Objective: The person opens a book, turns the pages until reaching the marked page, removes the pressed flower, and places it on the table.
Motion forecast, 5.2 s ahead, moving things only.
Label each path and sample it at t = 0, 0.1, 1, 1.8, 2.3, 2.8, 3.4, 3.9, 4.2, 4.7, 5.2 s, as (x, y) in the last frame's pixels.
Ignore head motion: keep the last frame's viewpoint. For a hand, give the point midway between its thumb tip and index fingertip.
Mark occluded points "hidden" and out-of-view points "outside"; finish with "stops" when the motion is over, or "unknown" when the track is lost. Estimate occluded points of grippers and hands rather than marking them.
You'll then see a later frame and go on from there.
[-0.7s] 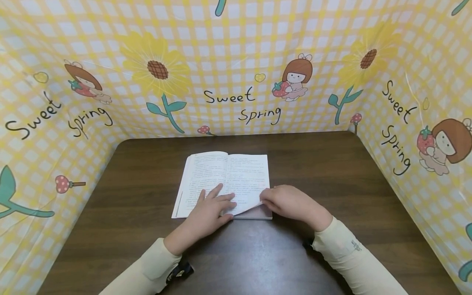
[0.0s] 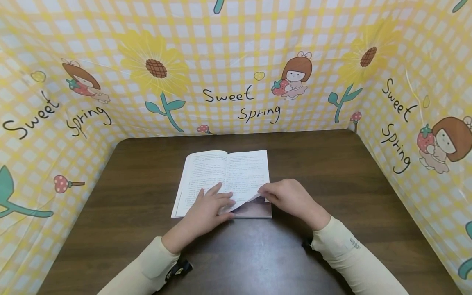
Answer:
left hand: (227, 208) (226, 208) (216, 183) (219, 187) (215, 189) (213, 193) (207, 195) stops
right hand: (254, 193) (253, 192) (254, 193) (253, 203) (253, 202) (254, 202) (253, 202) (252, 198) (251, 196) (248, 195) (246, 195)

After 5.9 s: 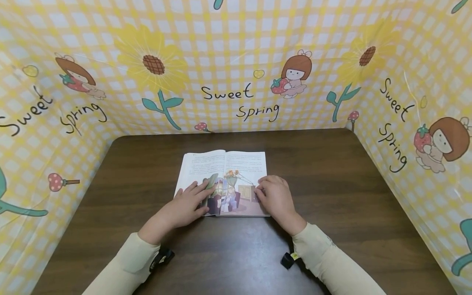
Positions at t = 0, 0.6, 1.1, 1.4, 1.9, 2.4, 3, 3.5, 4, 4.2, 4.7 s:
pressed orange flower sprig: (236, 175) (236, 175) (236, 176) (236, 180) (236, 180) (238, 171) (255, 155) (272, 151) (281, 153) (283, 154) (283, 158)
right hand: (249, 190) (250, 189) (250, 191) (251, 190) (253, 190) (255, 184) (269, 171) (284, 167) (292, 168) (294, 168) (294, 171)

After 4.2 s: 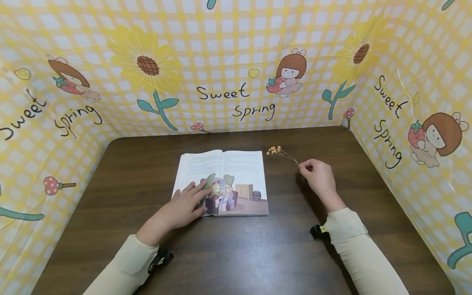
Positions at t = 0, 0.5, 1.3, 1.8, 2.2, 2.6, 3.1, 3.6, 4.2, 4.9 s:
pressed orange flower sprig: (280, 152) (280, 157) (279, 160) stops
right hand: (291, 166) (291, 170) (291, 174) (292, 174) (291, 174) (291, 174) (291, 171) (290, 163) (268, 168) (252, 185)

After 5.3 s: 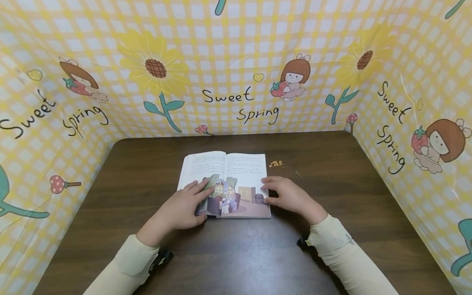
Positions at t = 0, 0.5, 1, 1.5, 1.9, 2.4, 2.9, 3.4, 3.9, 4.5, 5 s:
illustrated paperback book: (223, 185) (224, 185) (223, 185) (224, 184) (225, 184) (225, 183) (226, 183) (227, 182) (230, 181) (232, 180) (237, 180)
left hand: (204, 200) (204, 200) (201, 197) (198, 196) (200, 195) (200, 190) unknown

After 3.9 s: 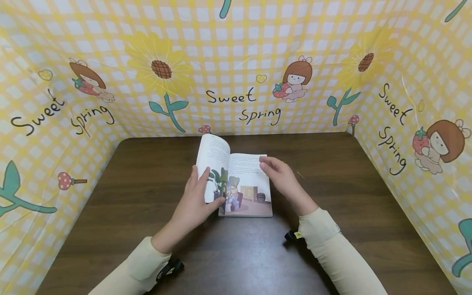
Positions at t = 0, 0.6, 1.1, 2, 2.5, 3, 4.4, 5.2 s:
illustrated paperback book: (232, 180) (235, 179) (240, 179) (245, 181) stops
right hand: (252, 161) (256, 155) (255, 154) (251, 154) (252, 154) (252, 154) (259, 158) (261, 163)

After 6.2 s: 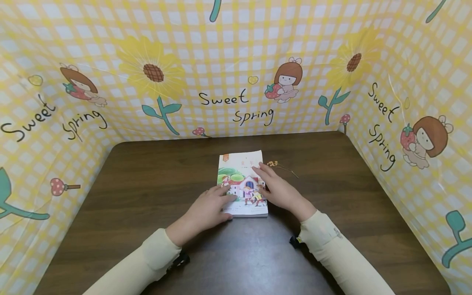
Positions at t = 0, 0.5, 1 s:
right hand: (247, 178) (247, 187) (248, 191)

